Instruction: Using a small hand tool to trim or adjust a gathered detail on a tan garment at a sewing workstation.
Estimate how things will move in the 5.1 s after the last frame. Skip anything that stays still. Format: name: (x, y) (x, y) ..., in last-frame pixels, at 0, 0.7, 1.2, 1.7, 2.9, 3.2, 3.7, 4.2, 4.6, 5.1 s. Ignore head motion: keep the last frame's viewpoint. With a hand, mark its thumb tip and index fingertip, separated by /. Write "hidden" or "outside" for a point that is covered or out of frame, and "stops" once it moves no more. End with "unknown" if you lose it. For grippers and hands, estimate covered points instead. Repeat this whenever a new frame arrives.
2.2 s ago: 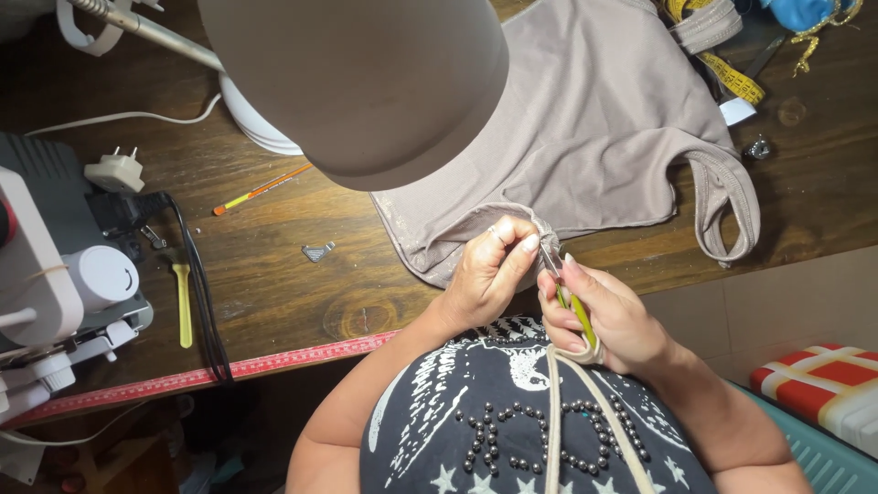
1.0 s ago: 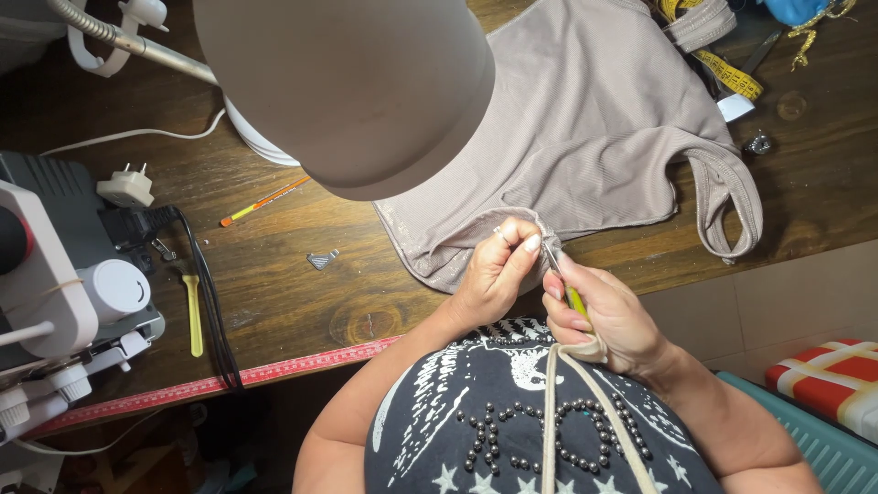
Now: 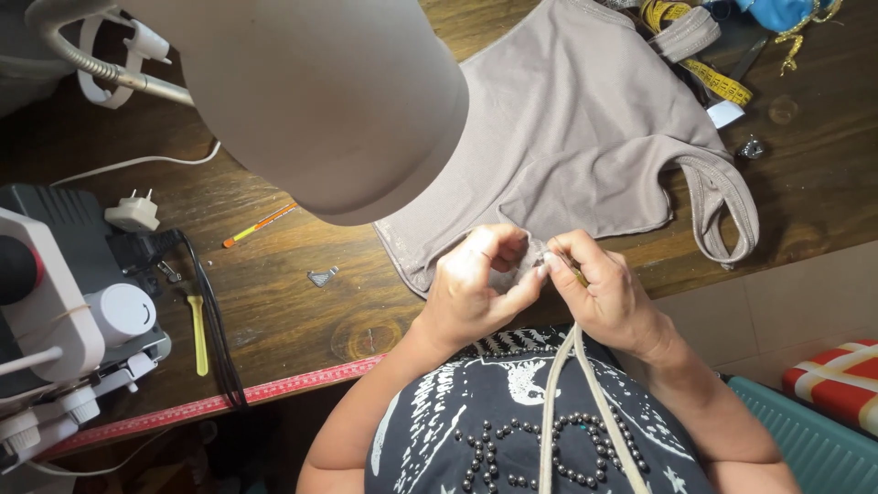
yellow-handled thread snips: (572, 268) (580, 263) (576, 268) (576, 268) (584, 269) (574, 264) (577, 258) (577, 254) (580, 296) (574, 298)
left hand: (544, 269)/(524, 240) (519, 252)/(528, 258) (518, 255)/(522, 265) (521, 255)/(521, 255) (529, 244)/(529, 255) (527, 262)/(512, 266) (511, 251)/(513, 264) (508, 237)/(511, 255) (515, 243)/(523, 266) (521, 243)/(528, 268)
right hand: (557, 254)/(549, 262) (552, 252)/(549, 254) (550, 251)/(543, 266) (550, 251)/(540, 251) (546, 264)/(547, 258) (536, 249)/(535, 255) (535, 244)/(535, 250) (536, 242)/(535, 246) (586, 264)/(545, 286) (570, 266)/(543, 299)

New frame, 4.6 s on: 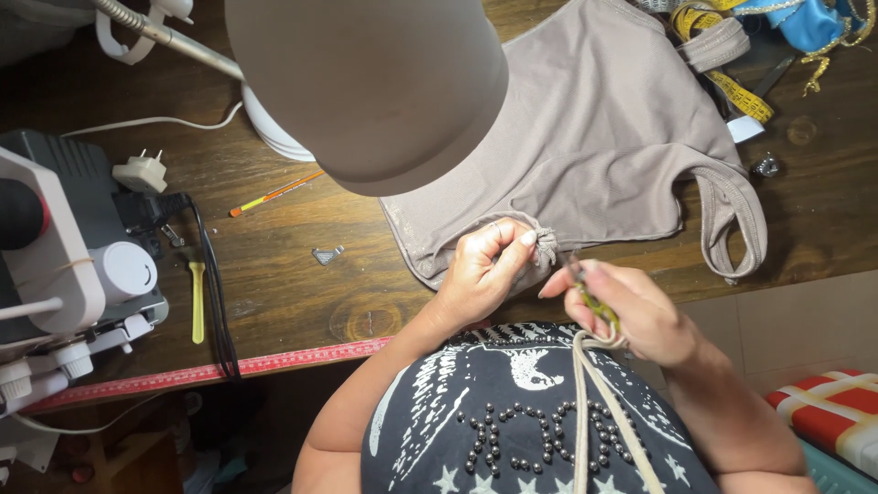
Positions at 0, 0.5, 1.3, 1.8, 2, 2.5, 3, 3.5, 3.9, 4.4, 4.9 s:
yellow-handled thread snips: (589, 294) (581, 296) (582, 293) (576, 298) (573, 295) (570, 293) (585, 259) (581, 256) (599, 251) (596, 239) (576, 298)
left hand: (529, 234)/(535, 259) (535, 235)/(539, 261) (547, 266)/(533, 237) (555, 263)/(542, 241) (538, 242)/(537, 244) (533, 241)/(537, 244) (532, 231)/(533, 239) (549, 253)/(525, 246) (524, 247)/(529, 268) (527, 240)/(526, 259) (524, 239)/(533, 258)
right hand: (598, 262)/(553, 282) (580, 264)/(549, 294) (577, 259)/(555, 300) (568, 265)/(547, 295) (567, 263)/(543, 292) (565, 264)/(547, 295) (551, 253)/(554, 259) (556, 246)/(553, 260) (578, 240)/(570, 257) (567, 227)/(562, 250) (581, 271)/(546, 296)

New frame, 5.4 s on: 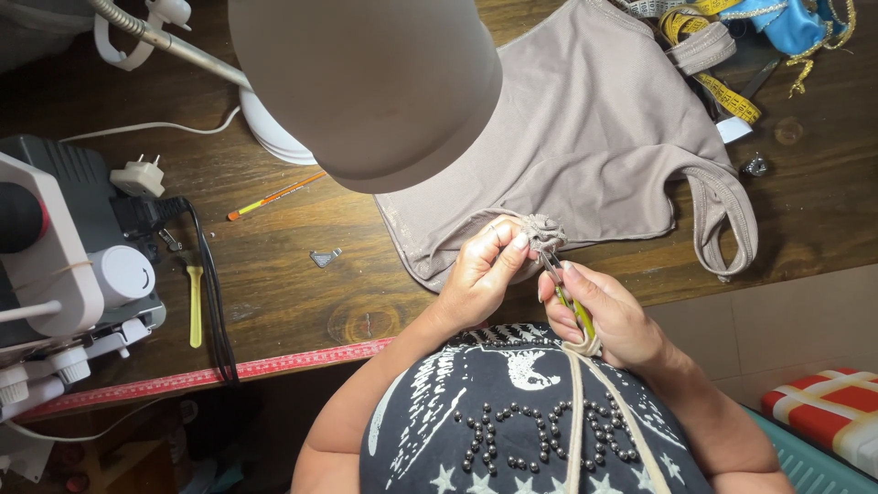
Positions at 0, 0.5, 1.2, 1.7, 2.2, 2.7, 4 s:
yellow-handled thread snips: (571, 296) (572, 297) (569, 291) (602, 258) (593, 252) (597, 277) (602, 286)
left hand: (521, 238)/(532, 259) (521, 236)/(533, 257) (536, 237)/(542, 257) (533, 236)/(538, 258) (527, 247)/(527, 270) (538, 275)/(524, 276) (537, 288)/(536, 283)
right hand: (572, 268)/(540, 296) (572, 266)/(541, 295) (567, 259)/(545, 289) (577, 260)/(566, 263) (564, 248)/(566, 260) (551, 260)/(561, 263) (550, 265)/(560, 269)

